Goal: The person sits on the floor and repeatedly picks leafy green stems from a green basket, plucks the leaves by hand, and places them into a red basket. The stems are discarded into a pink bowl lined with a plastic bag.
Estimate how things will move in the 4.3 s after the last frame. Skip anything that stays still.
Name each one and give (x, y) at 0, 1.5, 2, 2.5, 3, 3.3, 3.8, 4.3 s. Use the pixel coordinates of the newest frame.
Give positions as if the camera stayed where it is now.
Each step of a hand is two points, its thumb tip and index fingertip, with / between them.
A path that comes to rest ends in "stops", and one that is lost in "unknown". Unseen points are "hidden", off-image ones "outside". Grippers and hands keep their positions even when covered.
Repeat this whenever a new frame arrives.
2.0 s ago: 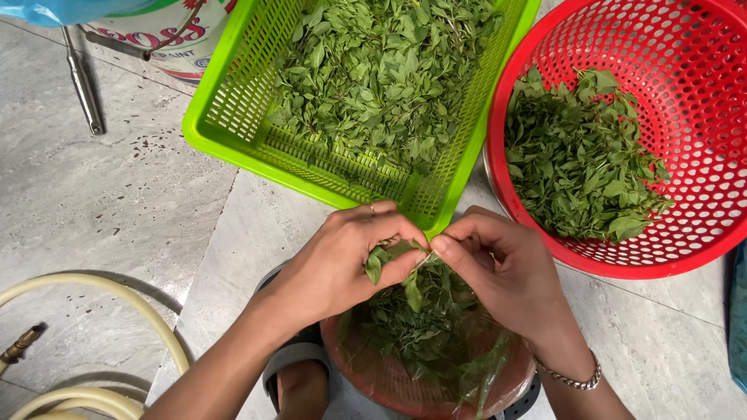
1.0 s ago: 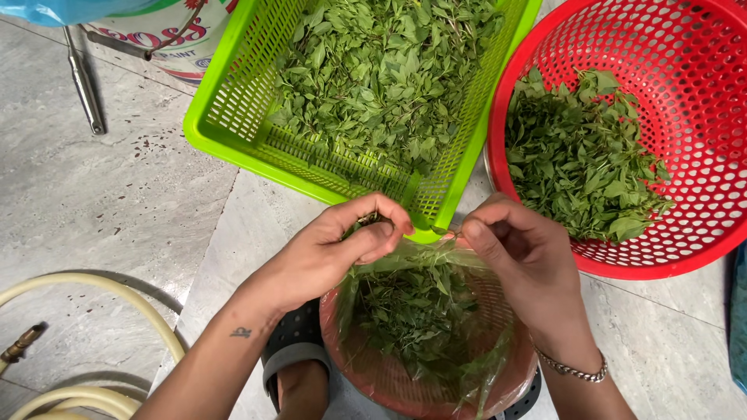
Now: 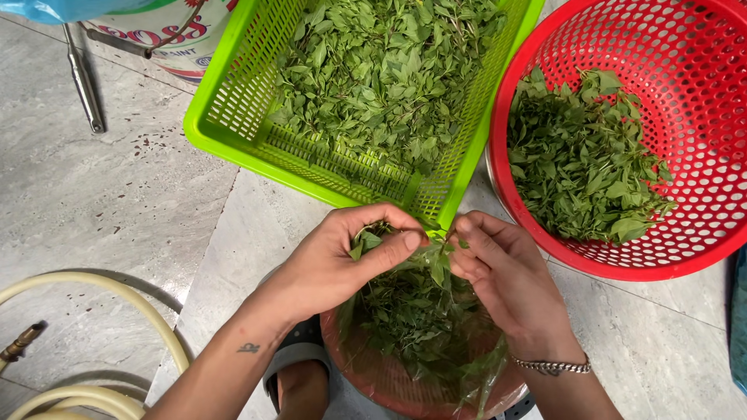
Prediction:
handful of plucked green leaves: (368, 240) (374, 247) (364, 231) (374, 247) (371, 245) (370, 250) (370, 237) (523, 178)
left hand: (419, 239)/(424, 245) (422, 258)/(427, 252) (396, 233)/(405, 240) (424, 260)/(425, 254) (420, 253)/(416, 253) (422, 265)/(412, 256) (417, 245)/(417, 244) (557, 181)/(545, 162)
right hand: (462, 228)/(454, 231) (442, 242)/(443, 251) (475, 219)/(476, 241) (463, 228)/(468, 244) (457, 236)/(459, 243) (461, 241)/(459, 247) (468, 254)/(466, 272) (402, 347)/(402, 330)

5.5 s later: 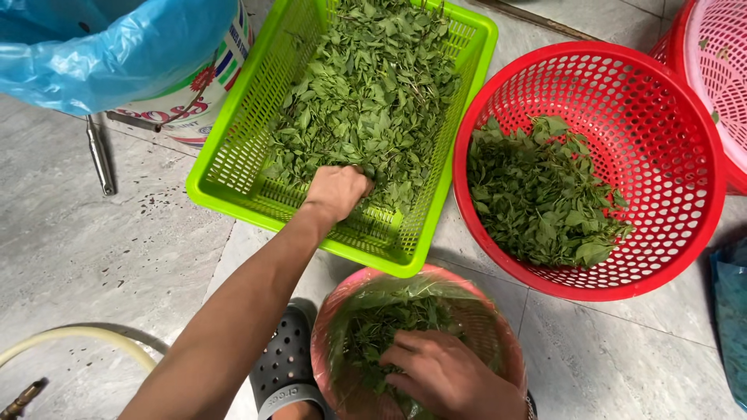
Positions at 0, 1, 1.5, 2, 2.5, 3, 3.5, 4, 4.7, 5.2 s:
leafy green stem: hidden (362, 208) (405, 288) (422, 272) (432, 270) (417, 268) (436, 264) (425, 278) (420, 286) (426, 280)
handful of plucked green leaves: hidden hidden hidden hidden hidden hidden (367, 265) (382, 287) (382, 287) (357, 259)
left hand: (345, 202)/(355, 192) (332, 192)/(328, 180) (427, 259)/(425, 247) (408, 266)/(409, 264) (415, 277)/(418, 274) (405, 264)/(409, 258) (369, 252)/(370, 248) (411, 276)/(413, 263) (409, 283)/(411, 285) (389, 260)/(395, 258)
right hand: (385, 379)/(386, 369) (420, 297)/(413, 290) (420, 267)/(425, 269) (456, 253)/(463, 248) (451, 259)/(458, 253) (450, 260)/(451, 250) (461, 263)/(470, 252) (438, 273)/(440, 268) (426, 281)/(425, 275) (441, 272)/(448, 269)

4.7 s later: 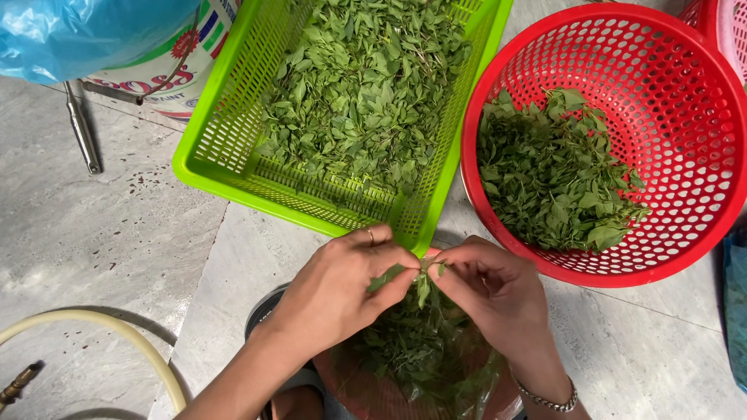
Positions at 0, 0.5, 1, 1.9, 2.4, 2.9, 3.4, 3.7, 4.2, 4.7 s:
leafy green stem: (425, 275) (430, 268) (438, 253) (431, 261) (426, 264) hidden hidden hidden hidden hidden
handful of plucked green leaves: (384, 278) (357, 247) (347, 242) hidden hidden hidden hidden hidden hidden (282, 233)
left hand: (414, 274)/(415, 275) (392, 248)/(398, 246) (379, 239)/(386, 233) (428, 274)/(429, 250) (419, 270)/(417, 269) (280, 190)/(281, 189) (262, 205)/(271, 209) (281, 215)/(287, 218) (281, 217)/(289, 221) (315, 222)/(319, 229)
right hand: (431, 270)/(430, 263) (447, 259)/(454, 256) (459, 252)/(467, 254) (440, 262)/(450, 269) (431, 267)/(433, 266) (405, 285)/(409, 281) (345, 215)/(328, 216) (345, 205)/(347, 211) (351, 205)/(349, 207) (393, 212)/(377, 213)

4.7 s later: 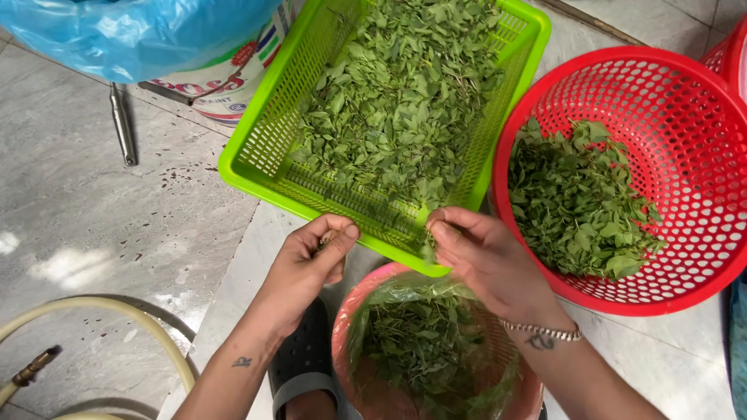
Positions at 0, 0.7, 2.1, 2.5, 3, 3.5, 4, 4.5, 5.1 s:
handful of plucked green leaves: (323, 240) hidden hidden hidden (347, 243) (352, 247) (358, 251) (363, 256) (398, 283)
small green sprig: (430, 243) (419, 344) hidden hidden hidden hidden hidden hidden hidden
leafy green stem: hidden hidden (416, 178) (431, 185) (430, 226) (437, 250) (433, 255) (450, 273) (450, 289)
left hand: (355, 232)/(358, 239) (356, 219)/(381, 221) (325, 222)/(343, 218) (343, 226)/(361, 222) (398, 245)/(397, 229) (416, 260)/(421, 247) (415, 259)/(421, 253) (370, 237)/(378, 221) (437, 286)/(440, 282)
right hand: (431, 229)/(413, 228) (424, 325)/(421, 327) (445, 178)/(446, 172) (475, 181)/(469, 183) (486, 224)/(476, 230) (464, 263)/(459, 258) (462, 265)/(458, 262) (476, 260)/(471, 263) (458, 276)/(456, 277)

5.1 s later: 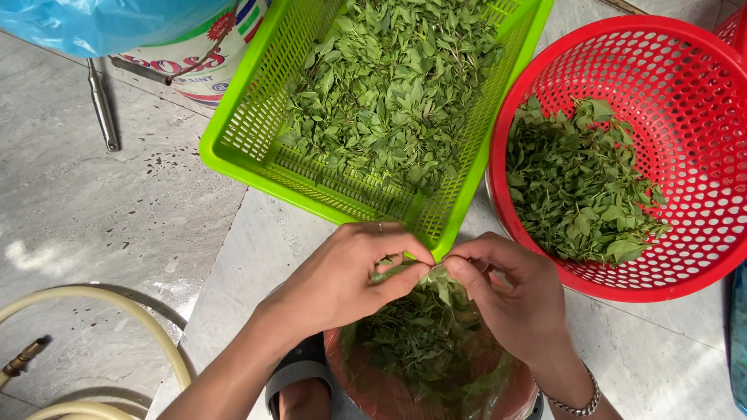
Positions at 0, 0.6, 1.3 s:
handful of plucked green leaves: (385, 270) (372, 241) (360, 229)
leafy green stem: (441, 275) (436, 276) (432, 253)
left hand: (427, 272)/(430, 269) (412, 254)/(420, 253) (401, 223)/(401, 231)

